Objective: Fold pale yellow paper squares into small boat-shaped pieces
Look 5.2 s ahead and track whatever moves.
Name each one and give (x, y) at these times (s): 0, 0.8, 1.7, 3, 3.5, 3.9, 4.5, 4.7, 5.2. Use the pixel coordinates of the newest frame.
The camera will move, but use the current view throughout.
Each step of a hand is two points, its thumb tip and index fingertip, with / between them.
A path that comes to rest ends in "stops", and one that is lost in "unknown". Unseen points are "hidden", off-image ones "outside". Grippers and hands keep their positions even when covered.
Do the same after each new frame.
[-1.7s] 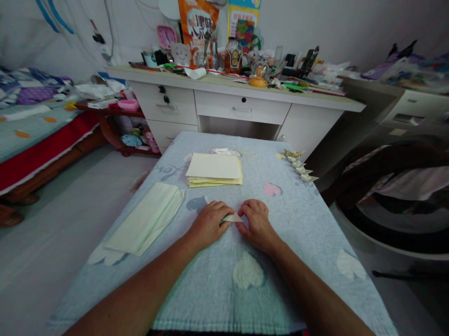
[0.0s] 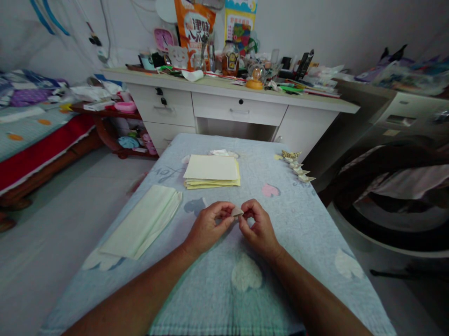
right hand: (241, 219)/(242, 214) (243, 221)/(230, 215) (235, 219)/(239, 220) (234, 219)/(236, 221) (235, 219)/(236, 224) (235, 219)/(236, 222) (239, 216)/(237, 219) (242, 221)/(239, 214) (238, 222)/(236, 217)

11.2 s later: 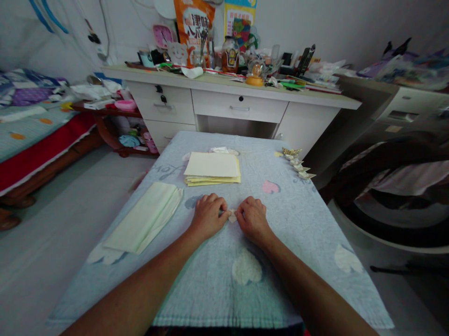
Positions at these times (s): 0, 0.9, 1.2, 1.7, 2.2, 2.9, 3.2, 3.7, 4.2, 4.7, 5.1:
left hand: (229, 213)/(225, 212) (228, 208)/(225, 211) (230, 212)/(226, 212) (230, 212)/(226, 212) (231, 214)/(228, 213) (228, 216)/(232, 208) (230, 217)/(235, 207) (234, 213)/(232, 205) (234, 212)/(231, 217) (237, 215)/(233, 213) (231, 210)/(235, 201)
right hand: (237, 212)/(239, 215) (233, 212)/(237, 213) (236, 211)/(239, 212) (236, 212)/(237, 202) (235, 215)/(237, 210) (235, 216)/(236, 211) (236, 216)/(235, 211) (235, 212)/(237, 214) (236, 212)/(237, 214) (236, 213)/(235, 216) (234, 214)/(235, 212)

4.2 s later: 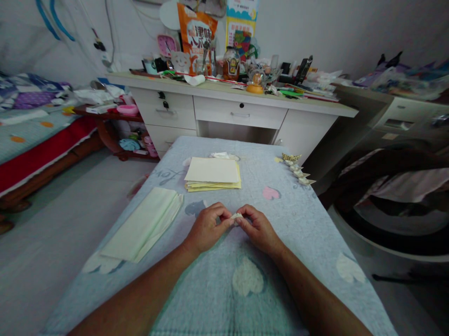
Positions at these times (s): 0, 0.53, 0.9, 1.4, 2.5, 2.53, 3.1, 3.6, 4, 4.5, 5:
left hand: (234, 219)/(232, 224) (237, 222)/(234, 219) (232, 216)/(236, 207) (235, 219)/(233, 219) (227, 223)/(230, 228) (227, 224)/(230, 229) (232, 229)/(231, 230) (231, 227)/(232, 231) (235, 229)/(234, 230) (234, 228)/(234, 229) (233, 225)/(231, 227)

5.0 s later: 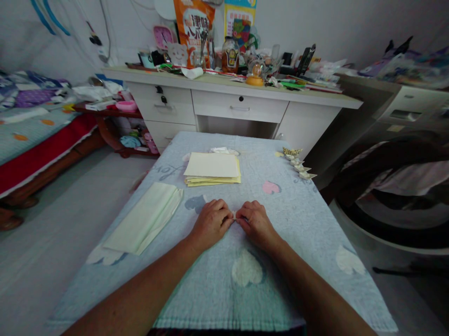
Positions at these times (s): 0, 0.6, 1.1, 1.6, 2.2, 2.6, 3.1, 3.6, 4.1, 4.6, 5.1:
small folded pale yellow paper: (234, 218) (234, 215) (233, 215) (233, 215) (233, 215) (232, 215) (234, 215) (234, 216) (236, 212) (235, 213) (233, 209)
left hand: (233, 219)/(231, 221) (230, 217)/(229, 220) (230, 216)/(228, 220) (229, 215)/(226, 218) (229, 216)/(227, 214) (230, 216)/(227, 215) (231, 218)/(228, 216) (234, 219)/(231, 219) (234, 216)/(233, 210) (236, 216)/(234, 214) (232, 213)/(226, 216)

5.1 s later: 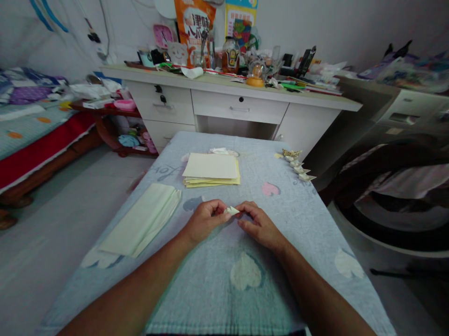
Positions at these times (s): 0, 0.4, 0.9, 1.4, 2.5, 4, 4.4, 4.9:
left hand: (231, 216)/(224, 218) (234, 219)/(228, 220) (234, 215)/(225, 223) (231, 215)/(226, 220) (232, 216)/(227, 224) (230, 218)/(232, 218) (226, 216)/(229, 219) (220, 208)/(223, 213)
right hand: (238, 222)/(233, 218) (235, 215)/(236, 221) (235, 216)/(235, 218) (234, 219)/(234, 222) (235, 217)/(236, 221) (236, 217)/(234, 220) (240, 219)/(237, 221) (244, 214)/(242, 215)

